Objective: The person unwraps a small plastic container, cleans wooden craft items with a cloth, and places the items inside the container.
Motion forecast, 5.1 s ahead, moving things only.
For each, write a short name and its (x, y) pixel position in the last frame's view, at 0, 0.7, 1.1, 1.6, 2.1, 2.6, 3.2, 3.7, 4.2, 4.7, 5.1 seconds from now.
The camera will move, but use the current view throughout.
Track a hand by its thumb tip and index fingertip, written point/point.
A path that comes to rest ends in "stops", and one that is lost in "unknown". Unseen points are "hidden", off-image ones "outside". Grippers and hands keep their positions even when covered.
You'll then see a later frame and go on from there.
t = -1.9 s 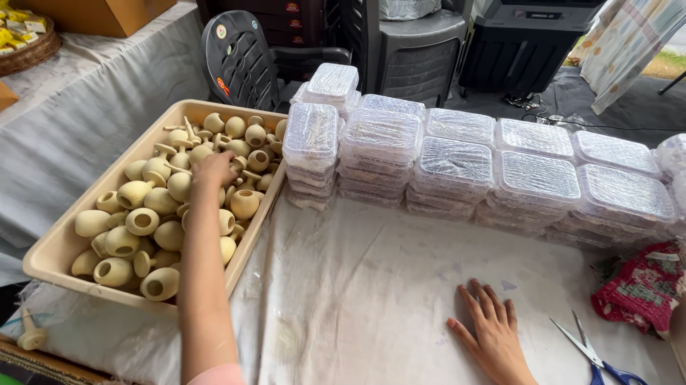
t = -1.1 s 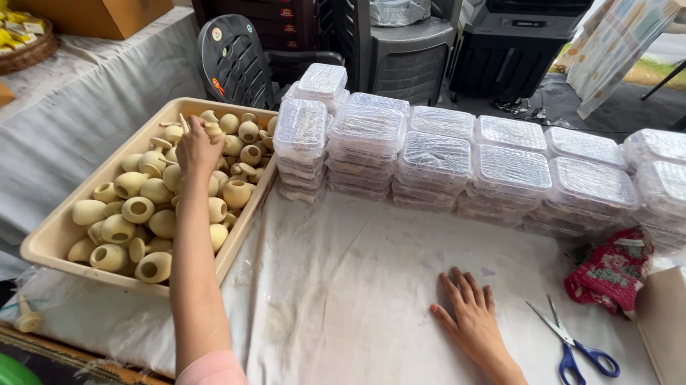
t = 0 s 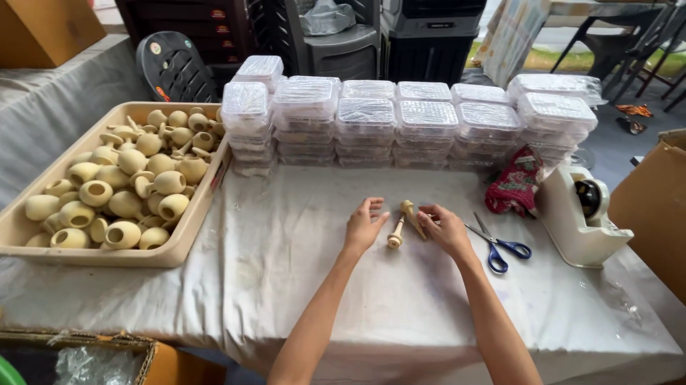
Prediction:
wooden peg with knob head: (397, 232) (385, 196) (383, 191) (401, 207) (429, 204) (410, 192) (410, 212) (414, 217) (419, 223) (416, 219) (413, 216)
wooden peg with knob head: (408, 213) (372, 199) stops
red and green patterned cloth: (514, 184) (514, 184) (512, 178) (414, 211) (419, 207) (418, 215) (419, 217) (419, 206) (421, 205) (412, 214) (420, 210)
left hand: (389, 215)/(380, 200) (391, 205)/(383, 195) (390, 202)/(382, 195) (410, 216)/(399, 192) (424, 228)/(417, 205) (411, 227)/(406, 182) (403, 210)/(405, 196) (420, 224)/(409, 211) (427, 236)/(410, 220) (424, 237)/(392, 181) (424, 223)/(414, 189)
right hand: (422, 212)/(423, 207) (447, 195)/(455, 179) (469, 204)/(495, 194) (431, 194)/(412, 193) (438, 187)/(431, 186) (415, 203)/(410, 191) (426, 194)/(419, 202) (437, 187)/(430, 172) (431, 189)/(424, 188) (409, 206)/(404, 197) (424, 201)/(418, 194)

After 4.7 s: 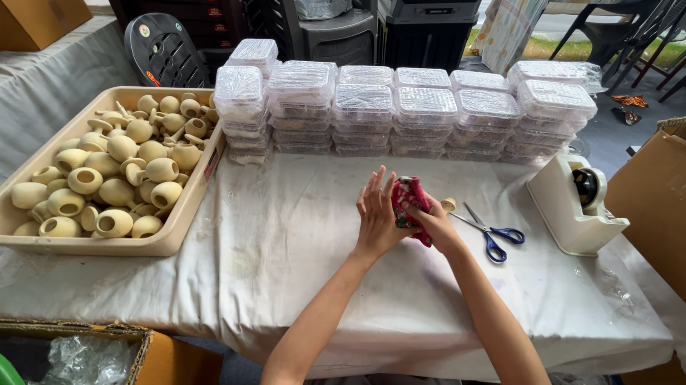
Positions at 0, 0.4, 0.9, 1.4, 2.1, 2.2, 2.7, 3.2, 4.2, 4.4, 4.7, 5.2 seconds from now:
wooden peg with knob head: (415, 213) (412, 210) (410, 183) (423, 223) (369, 171) stops
wooden peg with knob head: (372, 193) (372, 193) (372, 193) (372, 193) (374, 197) (373, 197) (402, 179) (421, 239) (411, 225) (410, 227) (428, 218) (427, 214)
red and green patterned cloth: (412, 209) (420, 205) (442, 188) (413, 199) (429, 190) (432, 189) (432, 188) (437, 191) (415, 202) (410, 203) (422, 197) (405, 206)
left hand: (424, 232)/(392, 176) (424, 218)/(414, 183) (404, 199)/(396, 188) (426, 226)/(422, 195) (382, 214)/(375, 192) (374, 216)/(371, 196) (392, 192)/(386, 178) (434, 247)/(413, 203) (418, 221)/(404, 181) (415, 220)/(397, 176) (427, 233)/(406, 183) (421, 229)/(395, 177)
right hand: (409, 201)/(403, 192) (423, 196)/(418, 189) (481, 179)/(443, 165) (432, 188)/(419, 184) (441, 182)/(447, 162) (445, 182)/(453, 160) (454, 183)/(442, 169) (452, 180)/(444, 174) (426, 188)/(414, 180) (415, 195)/(411, 183) (440, 182)/(428, 178) (405, 208)/(400, 196)

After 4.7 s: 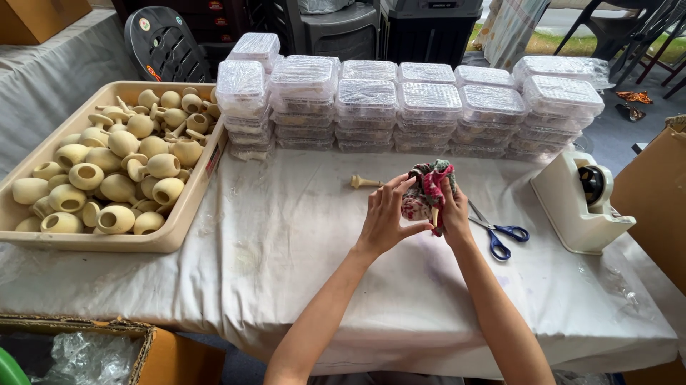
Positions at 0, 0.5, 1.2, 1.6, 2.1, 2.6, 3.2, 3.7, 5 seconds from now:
wooden peg with knob head: (434, 215) (433, 211) (431, 205) (413, 210) (432, 219) (425, 215) (417, 211) (408, 177) (405, 189)
red and green patterned cloth: (428, 194) (411, 202) (454, 182) (429, 188) (434, 192) (418, 197) (424, 192) (459, 167) (444, 188)
left hand: (433, 229)/(412, 178) (426, 225)/(400, 173) (420, 213)/(406, 200) (419, 213)/(406, 205) (437, 230)/(421, 195) (428, 223)/(409, 175) (423, 223)/(425, 185) (404, 202)/(403, 182) (401, 204)/(409, 197)
right hand: (446, 179)/(433, 174) (410, 204)/(405, 191) (476, 178)/(469, 165) (452, 180)/(435, 174) (442, 186)/(441, 175) (418, 195)/(414, 182) (429, 189)/(427, 175) (463, 182)/(473, 157) (459, 178)/(455, 172)

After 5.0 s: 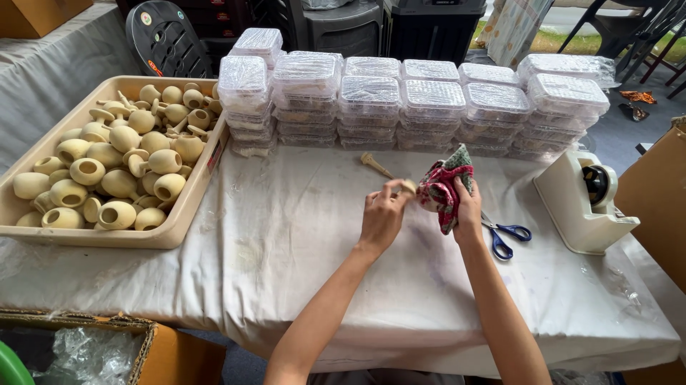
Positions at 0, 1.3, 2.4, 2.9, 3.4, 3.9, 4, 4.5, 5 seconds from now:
wooden peg with knob head: (406, 187) (410, 198) (432, 211) (426, 216) (421, 214) (404, 204) (408, 208) (412, 214) (406, 208)
red and green patterned cloth: (445, 187) (421, 194) (432, 188) (424, 190) (423, 193) (439, 183) (432, 184) (424, 191) (427, 190)
left hand: (402, 202)/(410, 195) (432, 225)/(403, 168) (433, 227)/(422, 183) (434, 234)/(414, 174) (428, 228)/(398, 170) (410, 217)/(400, 209) (410, 211)/(400, 195) (426, 241)/(411, 186) (415, 236)/(403, 200)
right hand: (460, 176)/(456, 170) (422, 191)/(419, 177) (447, 177)/(433, 179) (431, 184)/(424, 179) (427, 187)/(424, 182) (443, 180)/(446, 173) (434, 187)/(441, 175) (428, 198)/(430, 177) (429, 194)/(434, 174)

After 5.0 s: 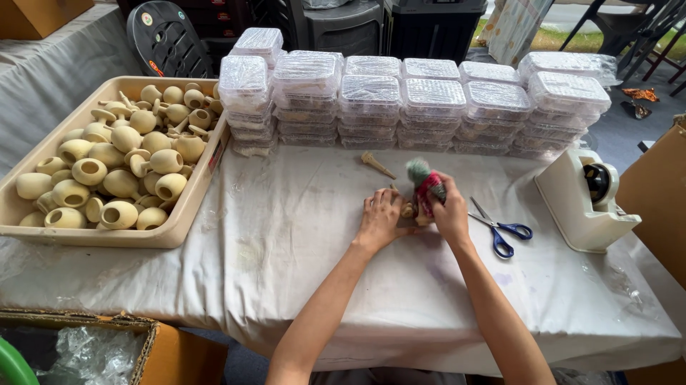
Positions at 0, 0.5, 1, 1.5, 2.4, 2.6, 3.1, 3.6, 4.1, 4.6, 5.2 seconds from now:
wooden peg with knob head: (375, 164) (375, 164) (375, 164) (375, 164) (367, 157) (376, 163) (413, 182) (444, 191) (433, 195) (425, 198) (416, 202)
wooden peg with knob head: (405, 205) (411, 183) (429, 211) (426, 210) (397, 212) stops
red and green patterned cloth: (426, 188) (438, 179) (430, 184) (427, 189) (450, 180) (449, 178) (441, 183) (454, 180) (442, 186) (427, 191) (425, 193)
left hand: (414, 234)/(403, 198) (416, 202)/(412, 188) (436, 223)/(424, 193) (438, 233)/(414, 176) (382, 175)/(386, 162) (376, 167)/(377, 159) (413, 189)/(402, 184) (439, 213)/(446, 196) (426, 213)/(424, 189) (426, 216)/(414, 172) (407, 197)/(417, 172)
right hand: (428, 192)/(433, 172) (443, 178)/(443, 166) (434, 183)/(428, 176) (431, 184)/(427, 177) (459, 172)/(460, 164) (459, 171)/(458, 165) (462, 176)/(437, 169) (462, 176)/(456, 170) (456, 177)/(438, 178) (427, 188)/(424, 178) (431, 186)/(426, 183)

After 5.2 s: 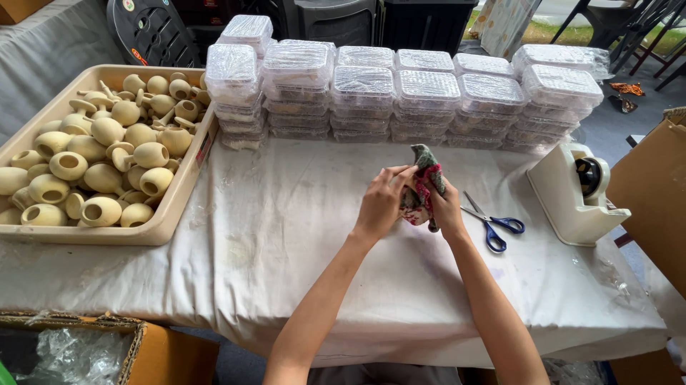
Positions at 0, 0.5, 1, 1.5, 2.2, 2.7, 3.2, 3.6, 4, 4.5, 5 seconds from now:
wooden peg with knob head: (413, 196) (405, 178) (383, 171) (389, 190) (387, 191) (390, 191) (391, 192) (390, 191) (390, 191) (390, 191) hidden
wooden peg with knob head: (399, 206) (399, 206) (399, 206) (403, 232) (414, 195) (406, 193) stops
wooden peg with knob head: (411, 169) (411, 169) (411, 169) (411, 169) (411, 169) (411, 169) (411, 169) (411, 169) (414, 167) (428, 126) (457, 170)
red and green patterned cloth: (422, 187) (509, 169) (515, 194) stops
left hand: (404, 191)/(414, 166) (401, 189)/(395, 182) (389, 177)/(383, 176) (391, 202)/(386, 193) (387, 194)/(381, 181) (385, 205)/(386, 192) (386, 208)/(387, 194) (378, 182)/(371, 177) (387, 177)/(388, 163) (393, 125)/(393, 120) (434, 165)/(431, 135)
right hand: (428, 180)/(422, 177) (489, 170)/(525, 169) (488, 169)/(537, 167) (414, 212)/(401, 201) (410, 209)/(404, 195) (401, 205)/(405, 196) (403, 203)/(405, 194) (479, 174)/(466, 162) (481, 170)/(465, 164) (464, 164)/(458, 164) (437, 176)/(445, 163)

